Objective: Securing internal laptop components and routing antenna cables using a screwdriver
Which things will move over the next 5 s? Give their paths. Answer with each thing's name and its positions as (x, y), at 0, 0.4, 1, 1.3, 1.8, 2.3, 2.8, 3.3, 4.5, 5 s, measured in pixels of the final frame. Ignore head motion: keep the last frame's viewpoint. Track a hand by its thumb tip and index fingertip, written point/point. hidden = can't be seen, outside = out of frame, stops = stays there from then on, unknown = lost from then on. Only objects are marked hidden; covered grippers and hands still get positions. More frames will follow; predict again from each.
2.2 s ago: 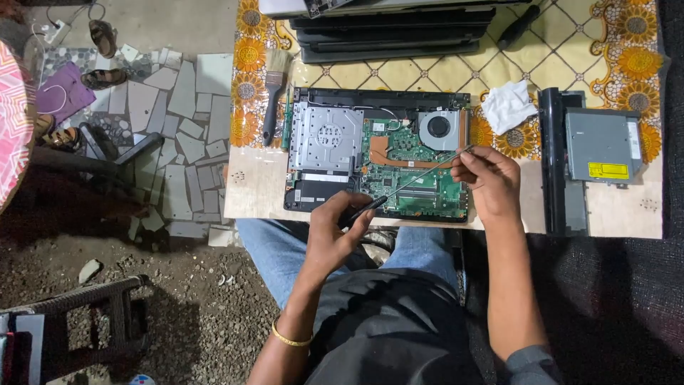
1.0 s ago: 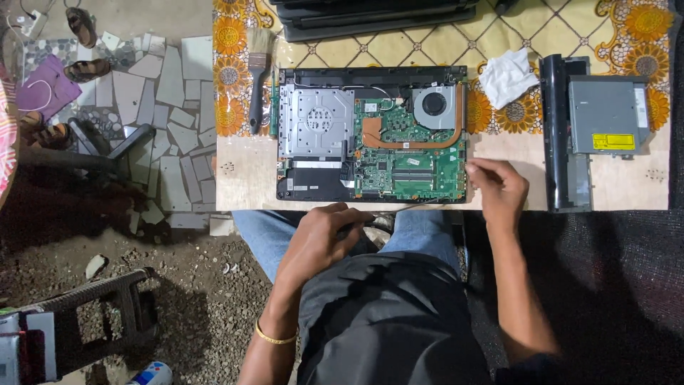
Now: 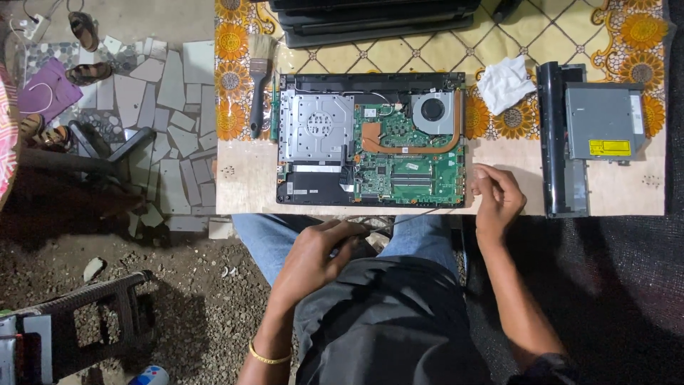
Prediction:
black screwdriver with blue cap: (383, 226) (382, 227) (384, 223) (381, 226) (376, 222) (365, 216) (352, 212) (354, 210) (351, 210) (380, 199)
left hand: (357, 243)/(368, 229) (365, 239)/(377, 229) (360, 241)/(371, 231) (357, 243)/(366, 234) (351, 236)/(362, 230) (345, 229)/(356, 222) (335, 223)/(345, 219) (339, 223)/(347, 221) (332, 224)/(341, 219) (357, 214)/(368, 204)
right hand: (480, 170)/(477, 167) (489, 168)/(494, 161) (489, 167)/(489, 159) (485, 170)/(484, 164) (474, 153)/(475, 148) (462, 149)/(471, 146) (455, 152)/(465, 145) (440, 162)/(442, 153) (461, 149)/(470, 144) (460, 146)/(453, 140)

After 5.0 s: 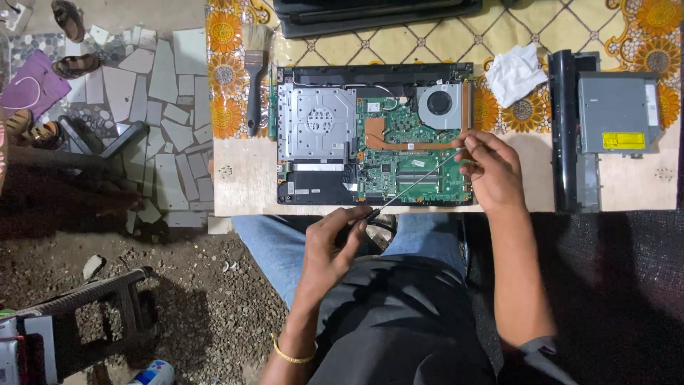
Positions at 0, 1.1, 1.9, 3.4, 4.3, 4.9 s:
black screwdriver with blue cap: (387, 203) (392, 208) (393, 206) (406, 196) (413, 179) (390, 181)
opened laptop with exposed motherboard: (374, 135) (374, 135) (374, 135) (374, 135) (362, 131) (357, 130)
left hand: (363, 220)/(374, 209) (362, 224)/(375, 213) (370, 227)/(380, 215) (382, 206)/(382, 196) (440, 184)/(437, 170) (413, 186)/(411, 178)
right hand: (469, 142)/(461, 136) (474, 138)/(470, 148) (466, 136)/(464, 146) (473, 181)/(459, 188) (448, 204)/(452, 191) (433, 201)/(443, 188)

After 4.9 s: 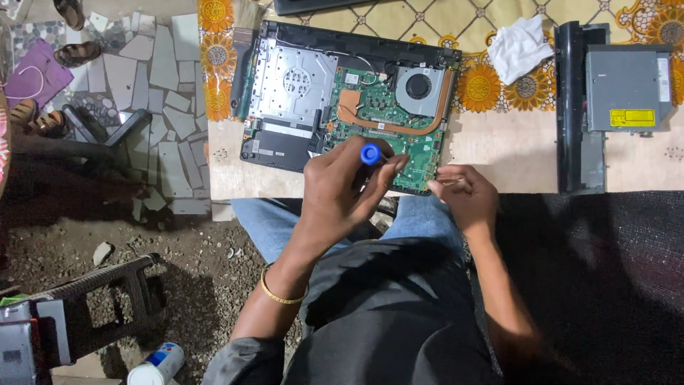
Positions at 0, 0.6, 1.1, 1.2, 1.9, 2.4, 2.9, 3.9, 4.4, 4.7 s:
black screwdriver with blue cap: (376, 156) (398, 161) (388, 132) (388, 132) (388, 126) (457, 102) (477, 71) (507, 68) (519, 71) (505, 68)
left hand: (400, 161)/(398, 153) (423, 166)/(416, 161) (414, 134)/(415, 123) (414, 133)/(416, 122) (412, 128)/(414, 117) (461, 112)/(469, 92) (477, 94)/(478, 66) (492, 93)/(491, 81) (499, 101)/(514, 74) (497, 97)/(489, 85)
right hand: (429, 183)/(440, 170) (434, 181)/(440, 172) (432, 180)/(439, 172) (432, 180)/(438, 172) (432, 180)/(439, 171) (466, 157)/(465, 154) (469, 73)/(497, 51) (481, 62)/(512, 32) (512, 77)/(511, 26) (500, 83)/(510, 33)

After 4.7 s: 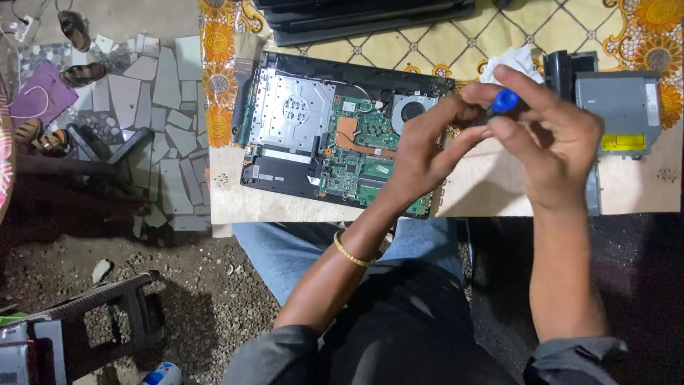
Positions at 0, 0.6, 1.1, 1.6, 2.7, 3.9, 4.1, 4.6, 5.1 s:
black screwdriver with blue cap: (495, 108) (509, 115) (503, 113) (483, 122) (472, 130) (474, 112) (482, 117) (283, 64) (340, 93)
left hand: (488, 135)/(481, 122) (493, 142)/(506, 114) (487, 135)/(486, 96) (491, 146)/(471, 123) (470, 153)/(461, 123) (468, 137)/(481, 94) (474, 138)/(467, 128) (297, 78)/(290, 62) (351, 90)/(344, 84)
right hand: (490, 122)/(498, 77) (503, 116)/(509, 81) (494, 119)/(496, 102) (495, 118)/(495, 100) (447, 129)/(478, 125) (467, 120)/(486, 112) (471, 122)/(495, 121) (499, 139)/(505, 127) (472, 171)/(473, 169)

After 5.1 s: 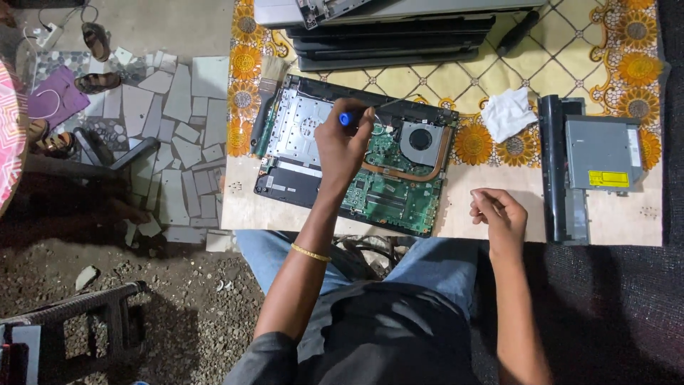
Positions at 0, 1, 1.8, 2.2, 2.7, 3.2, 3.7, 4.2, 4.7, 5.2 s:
black screwdriver with blue cap: (361, 113) (356, 154) (372, 177) (380, 187) (379, 188) (362, 198) (391, 199) stops
left hand: (372, 112)/(366, 106) (342, 166)/(339, 156) (364, 195)/(358, 183) (371, 205)/(367, 193) (369, 207)/(368, 192) (349, 198)/(351, 189) (397, 198)/(397, 191) (370, 199)/(374, 188) (376, 202)/(378, 192) (375, 203)/(377, 191)
right hand: (475, 194)/(475, 193) (449, 109)/(448, 104) (460, 112)/(450, 108) (464, 116)/(456, 111) (462, 122)/(454, 117) (470, 155)/(463, 156) (460, 186)/(461, 170) (469, 181)/(466, 173) (469, 179)/(465, 170) (476, 179)/(474, 172)

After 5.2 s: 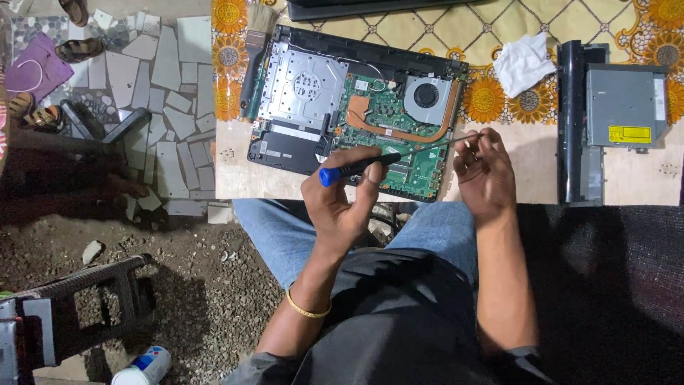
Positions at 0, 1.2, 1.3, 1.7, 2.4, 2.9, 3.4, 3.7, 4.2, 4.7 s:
black screwdriver with blue cap: (391, 158) (399, 168) (400, 167) (380, 185) (398, 181) (458, 174) (483, 178) (491, 171) (501, 171) (506, 178)
left hand: (376, 165)/(378, 151) (379, 178)/(382, 164) (380, 177)/(383, 163) (391, 184)/(395, 178) (417, 185)/(416, 183) (458, 182)/(471, 162) (481, 196)/(470, 166) (483, 190)/(501, 161) (486, 191)/(492, 164) (490, 194)/(512, 164)
right hand: (485, 140)/(483, 132) (503, 135)/(489, 125) (508, 134)/(485, 121) (489, 140)/(479, 138) (486, 139)/(478, 140) (466, 191)/(473, 135) (466, 185)/(492, 140) (477, 179)/(500, 164) (473, 188)/(479, 160) (495, 183)/(509, 167)

